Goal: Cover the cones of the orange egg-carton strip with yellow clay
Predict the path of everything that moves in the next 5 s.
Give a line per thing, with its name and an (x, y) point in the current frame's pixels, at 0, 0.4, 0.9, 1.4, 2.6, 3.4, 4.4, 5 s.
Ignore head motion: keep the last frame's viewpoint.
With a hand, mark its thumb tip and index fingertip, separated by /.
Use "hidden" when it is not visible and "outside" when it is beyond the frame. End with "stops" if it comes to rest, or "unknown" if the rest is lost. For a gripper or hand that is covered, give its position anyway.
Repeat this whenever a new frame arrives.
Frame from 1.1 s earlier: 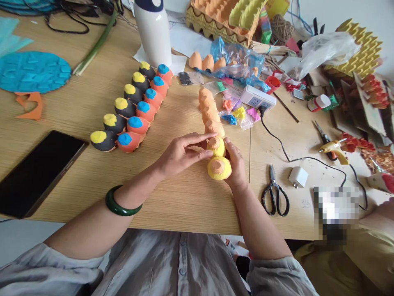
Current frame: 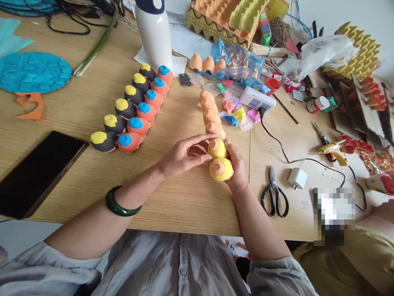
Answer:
orange egg-carton strip: (214, 132) (211, 134) (213, 134) (215, 111) (218, 109) (221, 112) (212, 115) (215, 124)
left hand: (214, 159)/(219, 137) (216, 155)/(217, 139) (220, 162)/(211, 157) (219, 164)/(205, 156) (218, 164)/(215, 165) (217, 156)/(215, 158) (213, 144)/(208, 157) (215, 158)/(211, 153)
right hand: (224, 137)/(221, 149) (223, 137)/(220, 147) (227, 137)/(223, 150) (225, 135)/(213, 148) unknown

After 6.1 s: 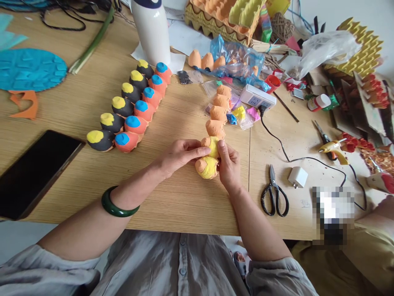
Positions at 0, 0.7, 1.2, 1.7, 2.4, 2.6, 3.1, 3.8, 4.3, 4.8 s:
orange egg-carton strip: (215, 129) (220, 121) (223, 118) (240, 109) (249, 115) (249, 118) (226, 130) (225, 126) (205, 114) (208, 120)
left hand: (215, 150)/(213, 153) (215, 151)/(213, 151) (213, 151)/(210, 150) (212, 147)/(211, 144) (212, 147)/(213, 138) (212, 146)/(211, 139) (211, 139)/(215, 145) (210, 148)/(216, 136) (203, 136)/(199, 123) (205, 152)/(199, 129)
right hand: (219, 138)/(216, 158) (220, 141)/(216, 161) (218, 143)/(214, 162) (214, 145)/(215, 165) (220, 141)/(218, 165) (214, 143)/(216, 165) (221, 136)/(220, 154) (226, 132)/(222, 155) (217, 146)/(220, 139) (220, 137)/(217, 138)

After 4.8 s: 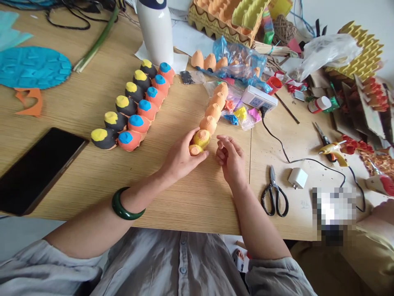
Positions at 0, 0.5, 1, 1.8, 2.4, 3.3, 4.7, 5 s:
small piece of yellow clay: (221, 144) (217, 142) (216, 144) (213, 147) (210, 147) (207, 145) (206, 142) (206, 141)
left hand: (207, 152)/(200, 129) (211, 151)/(202, 134) (202, 138)/(206, 137) (211, 146)/(211, 148) (213, 147)/(208, 151) (215, 148)/(211, 145) (214, 147)/(209, 146) (214, 145)/(206, 148)
right hand: (222, 137)/(218, 138) (221, 135)/(219, 141) (221, 138)/(217, 136) (219, 139)/(212, 146) (215, 141)/(211, 157) (214, 141)/(210, 153) stops

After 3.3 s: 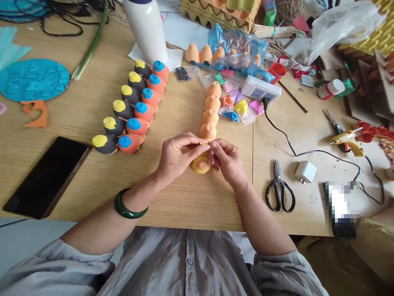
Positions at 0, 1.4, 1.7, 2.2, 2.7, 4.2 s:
right hand: (211, 139)/(208, 151) (209, 143)/(205, 147) (210, 141)/(204, 151) (208, 143)/(205, 150) (205, 146)/(203, 148) (205, 144)/(205, 146)

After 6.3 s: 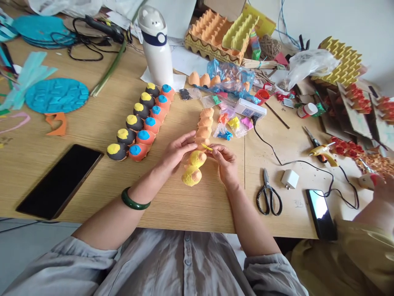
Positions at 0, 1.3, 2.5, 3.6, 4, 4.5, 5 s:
left hand: (198, 145)/(198, 133) (199, 143)/(199, 134) (200, 147)/(200, 136) (198, 146)/(202, 136) (198, 146)/(201, 132) (198, 145)/(205, 137) (199, 146)/(205, 136)

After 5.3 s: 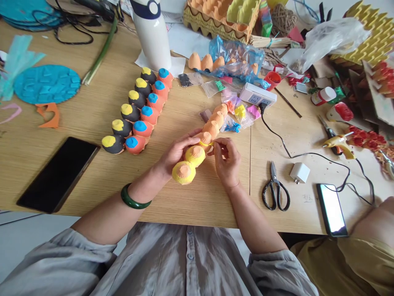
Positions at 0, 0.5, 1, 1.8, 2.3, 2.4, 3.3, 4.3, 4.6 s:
orange egg-carton strip: (204, 139) (204, 139) (201, 136) (201, 134) (204, 135) (205, 137) (215, 149) stops
small piece of yellow clay: (206, 145) (206, 144) (202, 141) (202, 139) (204, 140) (206, 141) (215, 156) stops
left hand: (201, 137)/(208, 127) (199, 138)/(207, 127) (196, 135)/(202, 119) (197, 133)/(203, 122) (198, 134)/(203, 122) (200, 136)/(205, 124) (211, 149)/(216, 138) (213, 156)/(215, 141) (214, 153)/(215, 142)
right hand: (214, 144)/(213, 145) (213, 144)/(211, 144) (213, 146)/(206, 136) (215, 153)/(210, 132) (220, 139)/(215, 134) (220, 136)/(209, 138) (221, 136)/(216, 142) stops

